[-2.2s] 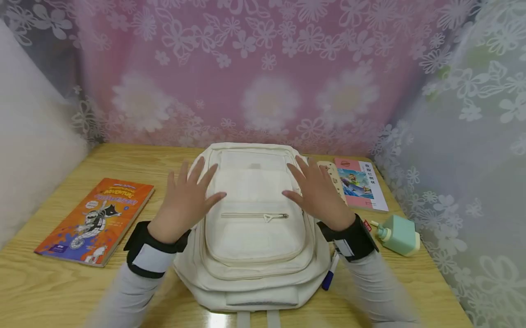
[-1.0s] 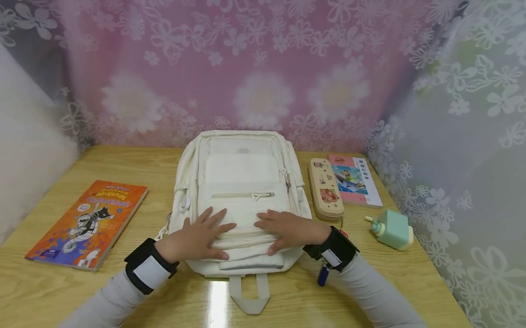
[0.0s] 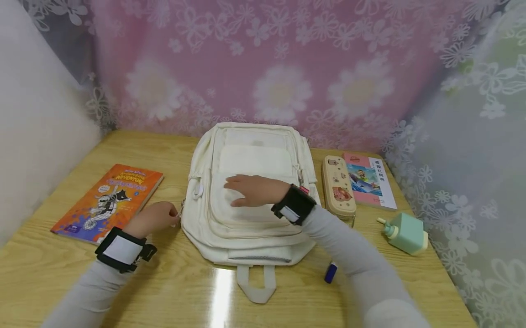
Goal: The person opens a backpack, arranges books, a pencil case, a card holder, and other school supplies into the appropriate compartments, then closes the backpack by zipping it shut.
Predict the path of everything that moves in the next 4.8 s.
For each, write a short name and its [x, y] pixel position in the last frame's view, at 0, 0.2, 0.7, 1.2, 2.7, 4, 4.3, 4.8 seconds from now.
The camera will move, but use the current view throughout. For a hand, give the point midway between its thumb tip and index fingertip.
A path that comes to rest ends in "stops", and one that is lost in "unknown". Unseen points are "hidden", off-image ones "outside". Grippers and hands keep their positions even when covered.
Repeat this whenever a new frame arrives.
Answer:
left hand: [182, 221] [180, 221] [178, 240] [205, 259] [212, 228] [242, 229] [269, 230] [260, 219]
right hand: [232, 196] [209, 195] [206, 197] [207, 196] [214, 257] [315, 240] [315, 242] [334, 222]

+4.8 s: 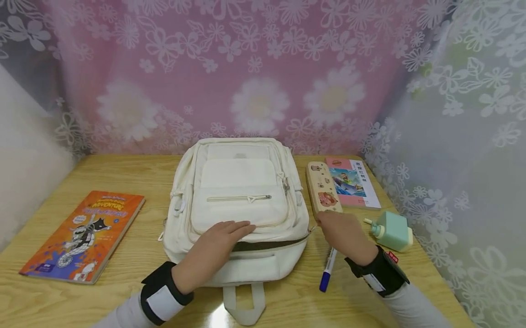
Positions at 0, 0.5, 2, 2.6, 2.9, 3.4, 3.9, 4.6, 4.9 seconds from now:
pink book: [353, 182] [353, 182] [347, 175] [350, 173] [356, 161] [324, 179] [251, 253] [219, 215] [230, 205]
left hand: [249, 233] [241, 230] [237, 221] [238, 212] [240, 196] [238, 165] [232, 145] [246, 153] [236, 156]
right hand: [322, 228] [310, 194] [340, 181] [345, 184] [366, 161] [352, 165] [267, 220] [235, 200] [248, 190]

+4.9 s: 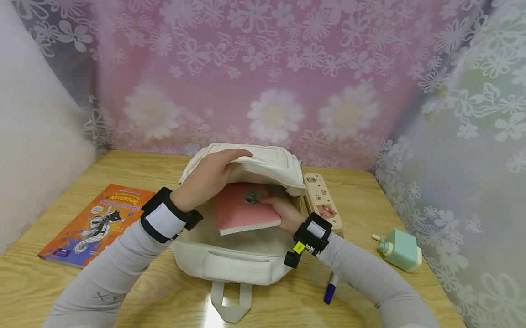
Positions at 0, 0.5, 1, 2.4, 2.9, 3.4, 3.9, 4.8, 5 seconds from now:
cream backpack: [242, 212] [251, 212] [252, 214] [247, 214] [247, 212] [247, 213] [260, 216] [248, 212] [245, 215]
orange book: [101, 224] [101, 224] [101, 224] hidden hidden [123, 212] [180, 229] [257, 230] [264, 207]
left hand: [253, 162] [274, 174] [268, 171] unknown

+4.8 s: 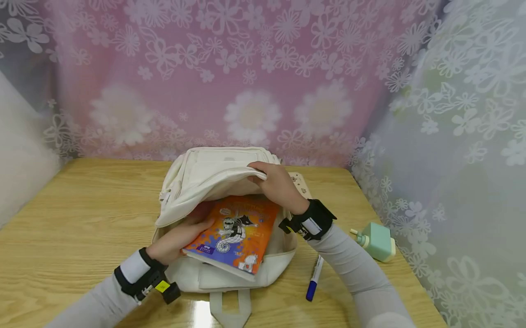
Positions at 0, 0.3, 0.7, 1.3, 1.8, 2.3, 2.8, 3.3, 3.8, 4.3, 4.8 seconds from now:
orange book: [236, 231] [243, 208] [251, 204] [255, 214] hidden hidden hidden hidden hidden hidden hidden
left hand: [222, 210] [231, 190] [245, 190] [256, 220] [158, 204] [161, 216] [150, 245] [165, 281] [181, 285] [180, 276] [175, 237]
right hand: [250, 175] [246, 178] [250, 183] [253, 197] [262, 244] [225, 209] [200, 216] unknown

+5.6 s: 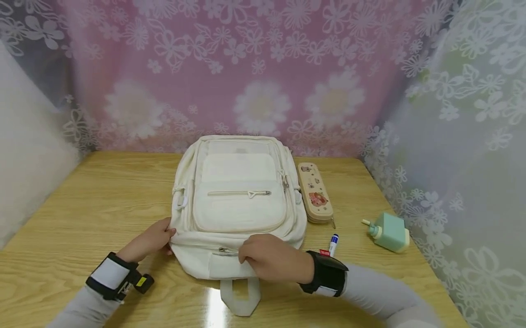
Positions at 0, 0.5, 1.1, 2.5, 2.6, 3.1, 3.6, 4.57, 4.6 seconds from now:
right hand: [248, 260] [290, 244] [294, 245] [285, 178] [282, 179] [283, 180] [289, 181] [256, 257] [252, 258]

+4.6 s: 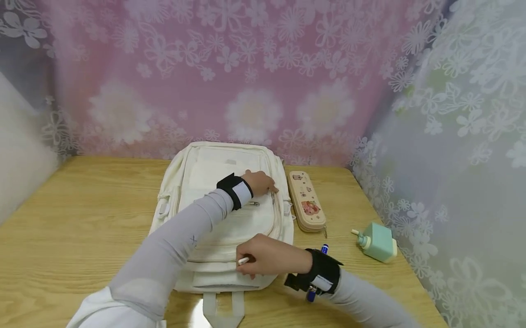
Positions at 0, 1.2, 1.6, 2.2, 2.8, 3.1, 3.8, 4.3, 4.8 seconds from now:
left hand: [278, 189] [239, 264] [241, 264] [178, 252] [159, 237] [155, 227] [183, 192] [221, 205] [220, 175]
right hand: [245, 270] [254, 241] [253, 246] [258, 238] [257, 241] [256, 243] [256, 243] [262, 201] [343, 211]

